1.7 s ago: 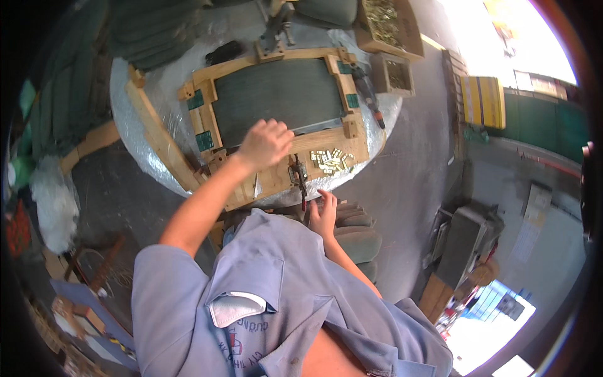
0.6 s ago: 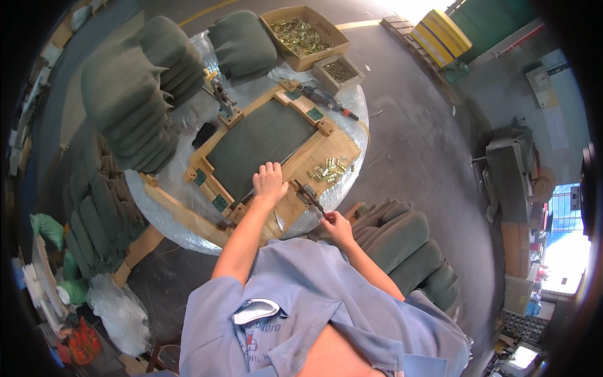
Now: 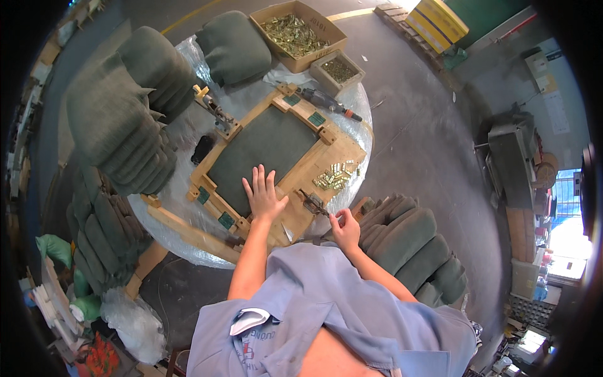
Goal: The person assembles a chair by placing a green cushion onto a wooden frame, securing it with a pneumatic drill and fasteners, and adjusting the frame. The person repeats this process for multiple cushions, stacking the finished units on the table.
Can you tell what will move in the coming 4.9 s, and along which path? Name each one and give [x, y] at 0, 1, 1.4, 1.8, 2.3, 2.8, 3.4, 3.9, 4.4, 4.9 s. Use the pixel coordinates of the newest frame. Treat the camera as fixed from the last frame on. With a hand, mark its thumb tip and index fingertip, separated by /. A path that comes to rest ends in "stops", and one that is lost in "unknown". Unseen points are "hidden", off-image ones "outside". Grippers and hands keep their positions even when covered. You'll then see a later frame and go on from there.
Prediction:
wooden clamping bar: [188, 232] [188, 232] [188, 232] [188, 232] [188, 232] [188, 232] [213, 262] [284, 256] [238, 168] [240, 149]
red-handled toggle clamp: [316, 205] [299, 191] [312, 203] stops
left hand: [286, 199]/[273, 173] [285, 196]/[272, 174] [225, 172]/[207, 162] [233, 177]/[217, 166] [222, 155]/[215, 158] [205, 182]/[188, 187] [241, 261]/[231, 279] [294, 271]/[278, 280] [247, 177]/[224, 167] [250, 153]/[229, 142]
right hand: [331, 217]/[338, 219] [289, 183]/[296, 183] [273, 99]/[274, 89] [263, 119]/[263, 110] [265, 115]/[263, 107] [265, 105]/[265, 99] [257, 105]/[259, 99] [182, 93]/[182, 93] [179, 95]/[188, 91] [179, 97]/[188, 91]

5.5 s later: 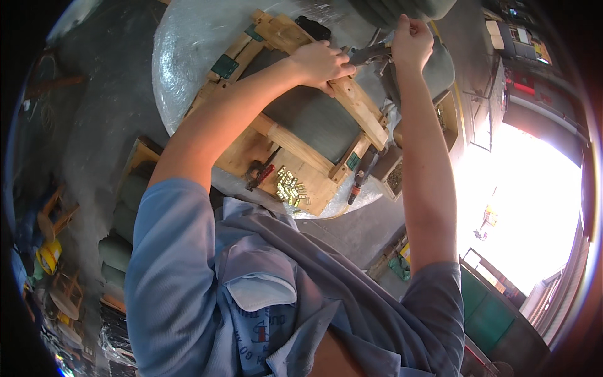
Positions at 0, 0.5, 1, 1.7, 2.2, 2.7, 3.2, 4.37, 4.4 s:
wooden clamping bar: [334, 80] [333, 77] [330, 77] [335, 81] [337, 78] [333, 76] [332, 72] [321, 79] [322, 79]
left hand: [330, 93]/[344, 69] [332, 96]/[330, 71] [327, 93]/[321, 68] [328, 94]/[328, 68] [324, 90]/[328, 66] [321, 89]/[326, 66] [322, 82]/[326, 61] [319, 97]/[318, 75] [319, 97]/[318, 75]
right hand: [401, 16]/[404, 23] [425, 22]/[411, 21] [407, 22]/[395, 26] [418, 21]/[410, 22] [412, 20]/[403, 20] [431, 21]/[419, 23] [424, 20]/[416, 25] [400, 33]/[394, 36] [399, 33]/[393, 36]

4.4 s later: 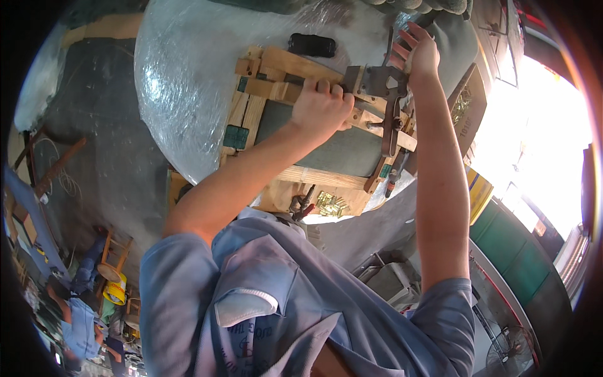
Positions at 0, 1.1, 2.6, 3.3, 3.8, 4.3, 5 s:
wooden clamping bar: [339, 104] [335, 103] [354, 106] stops
small brass bracket: hidden hidden hidden hidden [324, 201] [327, 201] [273, 98]
small brass bracket: hidden hidden hidden [331, 207] [332, 209] [359, 192] [377, 137]
left hand: [341, 124]/[335, 103] [339, 121]/[334, 99] [231, 81]/[216, 85] [328, 217]/[325, 213] [317, 207]/[319, 203] [324, 198]/[323, 195] [267, 106]/[266, 92]
right hand: [417, 29]/[409, 26] [384, 23]/[381, 32] [394, 138]/[393, 139] [330, 209]/[339, 206] [330, 211]/[337, 208] [357, 196]/[358, 189] [376, 139]/[375, 143]

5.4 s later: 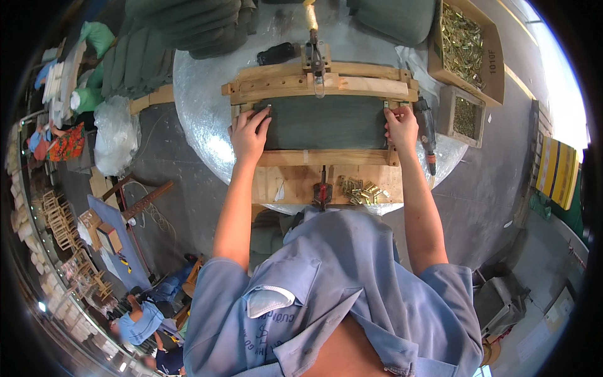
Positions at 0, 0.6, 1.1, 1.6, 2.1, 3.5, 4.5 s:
pneumatic screwdriver: [427, 131] [427, 131] [427, 131] [424, 120] [422, 111] [399, 224] [487, 173]
small brass bracket: [267, 108] [255, 106] [251, 105] [248, 104] hidden hidden hidden
left hand: [269, 120]/[267, 110] [256, 112]/[253, 111] [257, 107]/[248, 112] [235, 111]/[233, 114] [288, 203]/[288, 206] [367, 168]/[367, 177] [301, 181]/[305, 181]
right hand: [386, 110]/[391, 116] [387, 106]/[391, 114] [388, 105]/[392, 114] [402, 107]/[409, 106] [418, 125]/[433, 107] [375, 243]/[394, 205] [477, 149]/[489, 152]

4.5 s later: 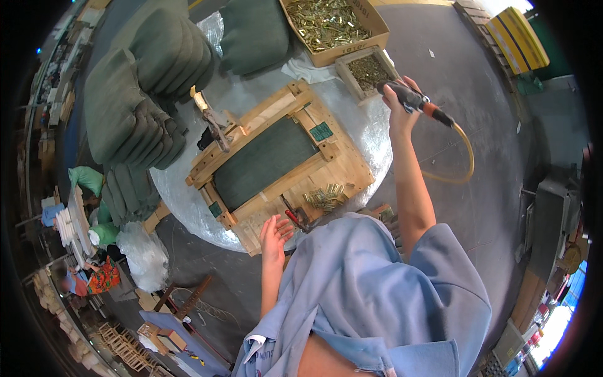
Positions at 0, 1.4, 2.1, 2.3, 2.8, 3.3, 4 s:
pneumatic screwdriver: [411, 98] [328, 194] [279, 215] [284, 215] [320, 210] [325, 195] [335, 175]
small screw: hidden [261, 234] [265, 242] [264, 226] [277, 214] [271, 203] [279, 209]
left hand: [271, 217]/[279, 217] [244, 229]/[252, 215] [256, 242]/[262, 239] [256, 232]/[264, 228] [262, 217]/[267, 209] [264, 213]/[267, 206] [272, 215]/[275, 208]
right hand: [386, 88]/[404, 79] [320, 205]/[319, 175] [278, 229]/[267, 209] [282, 228]/[272, 207] [313, 223]/[307, 193] [314, 204]/[316, 172] [329, 180]/[326, 155]

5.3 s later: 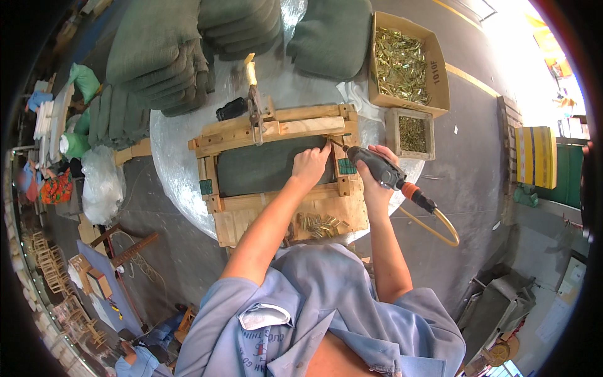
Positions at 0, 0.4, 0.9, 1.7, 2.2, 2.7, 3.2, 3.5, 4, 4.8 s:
pneumatic screwdriver: [381, 169] [372, 159] [377, 140] [392, 179] [392, 237] [387, 235] [392, 233] [394, 234] [402, 217] [378, 152]
small screw: hidden hidden hidden [297, 181] [303, 182] [310, 183] [318, 185] [317, 193] [321, 197] [326, 139]
left hand: [318, 158]/[328, 143] [321, 159]/[330, 146] [324, 159]/[330, 148] [298, 165]/[304, 157] [311, 161]/[312, 162] [317, 164]/[317, 165] [308, 184]/[312, 180] [310, 192]/[313, 192] [310, 189]/[312, 193] [282, 149]/[284, 161]
right hand: [359, 163]/[378, 147] [349, 154]/[365, 137] [349, 139]/[363, 119] [367, 173]/[386, 153] [374, 230]/[397, 212] [372, 227]/[392, 213] [380, 230]/[398, 211] [385, 232]/[400, 211] [390, 215]/[401, 193] [354, 149]/[370, 130]

